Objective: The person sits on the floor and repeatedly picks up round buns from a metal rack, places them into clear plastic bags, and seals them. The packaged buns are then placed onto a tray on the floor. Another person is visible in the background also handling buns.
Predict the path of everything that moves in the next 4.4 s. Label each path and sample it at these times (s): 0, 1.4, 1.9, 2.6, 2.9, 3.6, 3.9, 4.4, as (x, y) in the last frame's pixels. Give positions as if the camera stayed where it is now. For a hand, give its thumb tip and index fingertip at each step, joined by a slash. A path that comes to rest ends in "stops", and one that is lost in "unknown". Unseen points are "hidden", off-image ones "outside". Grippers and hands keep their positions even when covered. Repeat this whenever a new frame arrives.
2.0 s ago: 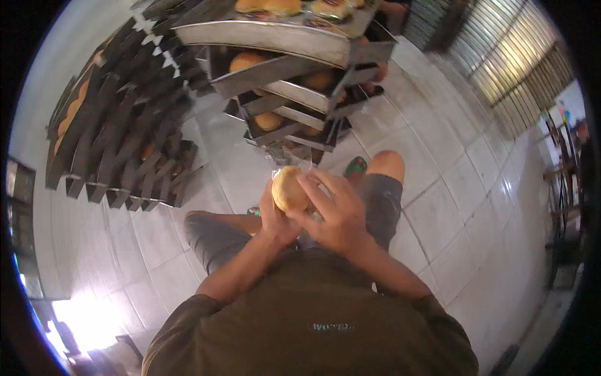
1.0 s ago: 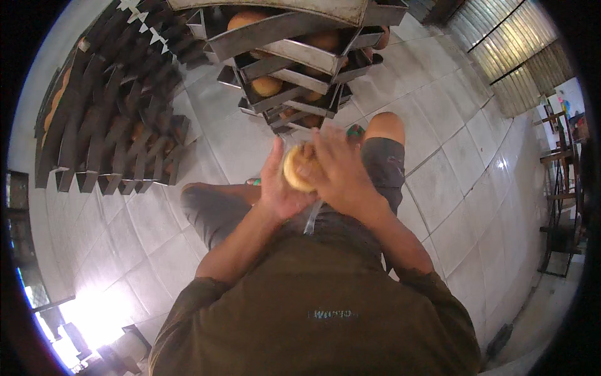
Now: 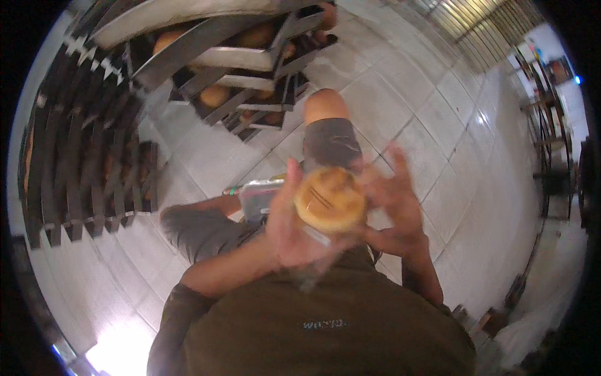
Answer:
round golden bun: (330, 199) (336, 184) (328, 188) (134, 7) stops
clear printed plastic bag: (325, 214) (334, 185) (326, 188) (134, 7) stops
clear printed plastic bag: hidden hidden hidden hidden (262, 200) (211, 158) (225, 157) (230, 159)
left hand: (277, 162)/(343, 171) (296, 198)/(293, 206) (305, 196)/(294, 195) (264, 207)/(265, 197) (271, 221)/(266, 217) (200, 168)/(202, 169) (221, 162)/(222, 169) (226, 162)/(233, 173)
right hand: (359, 207)/(373, 168) (358, 200)/(359, 206) (336, 194)/(345, 174) (118, 71)/(116, 48) (278, 211)/(278, 198) (219, 183)/(224, 178) outside outside

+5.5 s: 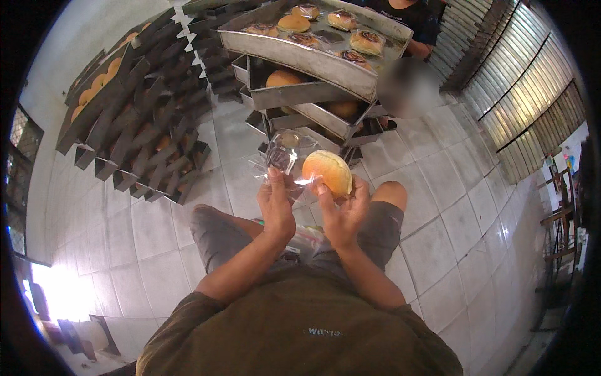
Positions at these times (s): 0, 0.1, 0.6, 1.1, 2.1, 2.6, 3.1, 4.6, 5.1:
round golden bun: (327, 174) (317, 188) (280, 206) (300, 209) (310, 208) (311, 205) (358, 249) (342, 202) (305, 24)
clear printed plastic bag: (285, 158) (294, 168) (276, 193) (299, 213) (310, 221) (310, 219) (359, 239) (337, 199) (305, 24)
left hand: (270, 170)/(287, 171) (276, 174)/(293, 177) (261, 197)/(275, 191) (285, 231)/(287, 231) (267, 178)/(325, 182) (297, 188)/(321, 189) (347, 224)/(345, 223) (306, 218)/(304, 207) (229, 226)/(225, 220)
right hand: (318, 190)/(331, 173) (322, 194)/(329, 177) (295, 242)/(298, 218) (308, 213)/(308, 203) (377, 264)/(378, 263) (321, 300)/(325, 291) (374, 241)/(374, 237) (343, 209)/(353, 186) (377, 63)/(396, 65)

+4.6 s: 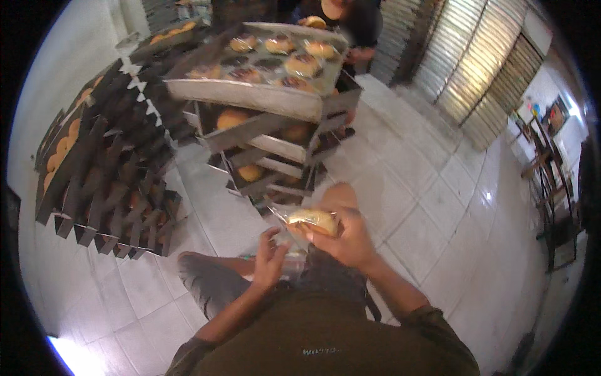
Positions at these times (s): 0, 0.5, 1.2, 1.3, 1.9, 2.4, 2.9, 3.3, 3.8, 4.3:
round golden bun: (205, 72) (205, 72) (322, 81) (365, 113) (380, 187) (367, 201) (388, 187) hidden hidden hidden
clear printed plastic bag: (205, 72) (205, 72) (325, 78) (368, 111) (380, 186) (367, 201) (388, 187) hidden hidden hidden
round golden bun: (313, 222) (240, 56) (384, 78) (419, 113) (409, 195) (392, 202) (408, 188) hidden hidden hidden
clear printed plastic bag: (307, 220) (240, 56) (387, 77) (421, 112) (410, 194) (392, 201) (408, 188) hidden hidden hidden
square metal baking tray: (261, 68) (261, 68) (375, 102) (412, 129) (406, 199) (393, 207) stops
clear printed plastic bag: hidden hidden hidden hidden hidden hidden hidden (270, 264) (241, 227) (245, 266)
left hand: (284, 245)/(279, 234) (214, 269)/(209, 264) (223, 269)/(220, 264) (226, 269)/(223, 263) (185, 267)/(184, 259) (202, 274)/(202, 265) (264, 279)/(265, 266) (268, 283)/(262, 283) (229, 234)/(237, 233) (237, 256)/(242, 262)
right hand: (314, 229)/(319, 205) (315, 79)/(334, 75) (448, 204)/(433, 189) (460, 226)/(449, 212) (414, 241)/(409, 238) (391, 241)/(393, 246) (298, 228)/(295, 220) (281, 282)/(280, 276) (270, 240)/(271, 242) (261, 88)/(275, 88)

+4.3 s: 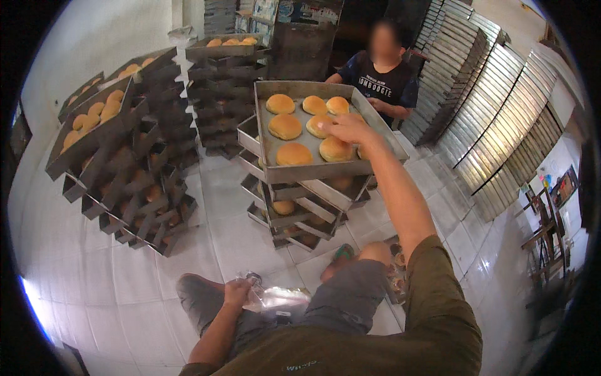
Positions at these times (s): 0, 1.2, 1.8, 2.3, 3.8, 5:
round golden bun: (336, 149) (305, 267) (272, 275) (286, 279) (305, 267) (352, 298)
clear printed plastic bag: (254, 290) (278, 255) (272, 262) (291, 276) (308, 275) (349, 302)
left hand: (248, 278)/(250, 285) (259, 257)/(270, 252) (254, 267)/(279, 262) (289, 302)/(281, 282) (292, 255)/(316, 252) (323, 283)/(345, 285)
right hand: (323, 132)/(334, 135) (315, 270)/(329, 247) (278, 297)/(284, 268) (303, 279)/(303, 270) (300, 310)/(304, 305) (356, 309)/(362, 292)

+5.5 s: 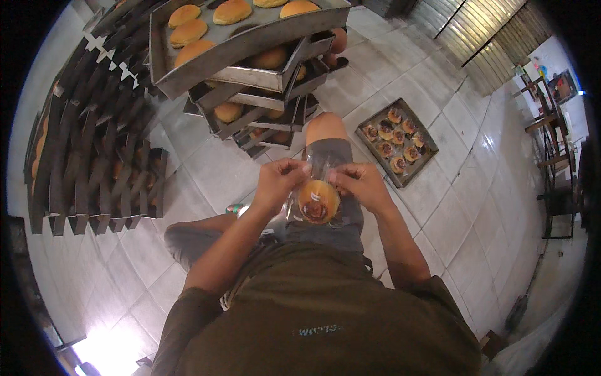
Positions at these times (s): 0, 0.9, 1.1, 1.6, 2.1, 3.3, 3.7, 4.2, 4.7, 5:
round golden bun: (318, 200) (327, 212) (323, 208) outside hidden (239, 24) stops
clear printed plastic bag: (318, 190) (326, 212) (325, 208) outside hidden (239, 22) stops
round golden bun: (300, 9) (300, 9) (300, 9) (300, 9) (300, 9) (269, 57) (220, 174) (226, 176) (222, 208) (242, 190)
clear printed plastic bag: hidden hidden hidden hidden (256, 222) (187, 209) (193, 175) (200, 170) (211, 197) (249, 197)
left hand: (306, 167)/(306, 167) (300, 226)/(295, 226) (305, 218)/(299, 215) (263, 224)/(261, 214) (271, 245)/(264, 239) (175, 216)/(183, 217) (178, 181)/(208, 171) (242, 199)/(222, 169) (206, 213)/(230, 193) (236, 216)/(251, 216)
right hand: (334, 177)/(332, 177) (351, 218)/(354, 218) (361, 201)/(365, 193) (268, 0)/outside (272, 230)/(270, 219) (285, 54)/(276, 52) (219, 197)/(222, 164) (243, 176)/(229, 168) (230, 200)/(223, 185) (251, 178)/(249, 172)

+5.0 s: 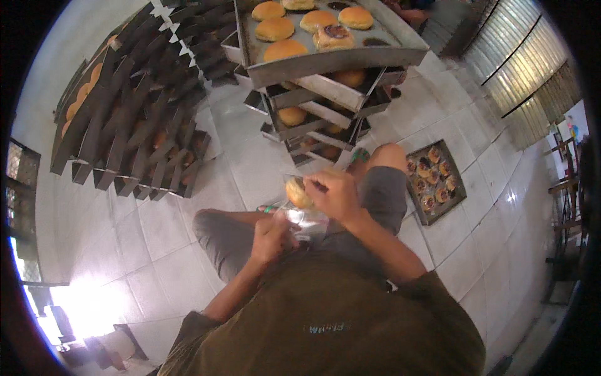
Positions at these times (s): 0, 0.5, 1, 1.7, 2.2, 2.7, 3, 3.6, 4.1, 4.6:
round golden bun: (299, 193) (306, 188) (327, 200) (371, 215) (361, 221) (363, 231) (350, 184) (380, 38) stops
clear printed plastic bag: (300, 200) (306, 201) (327, 219) (370, 205) (361, 221) (363, 230) (349, 183) (380, 38) (385, 36) (379, 37)
left hand: (283, 215)/(293, 219) (263, 173)/(324, 167) (288, 182)/(340, 182) (347, 192)/(346, 192) (327, 223)/(327, 222) (343, 237)/(339, 231) (312, 215)/(310, 210) (291, 237)/(292, 230) (292, 236)/(292, 234) (304, 249)/(294, 247)
right hand: (310, 184)/(310, 177) (303, 241)/(307, 231) (354, 249)/(357, 215) (394, 200)/(392, 201) (383, 236)/(385, 237) (389, 235)/(393, 227) (354, 184)/(357, 169) (404, 74)/(404, 69) (389, 19)/(388, 17) (306, 229)/(304, 222)

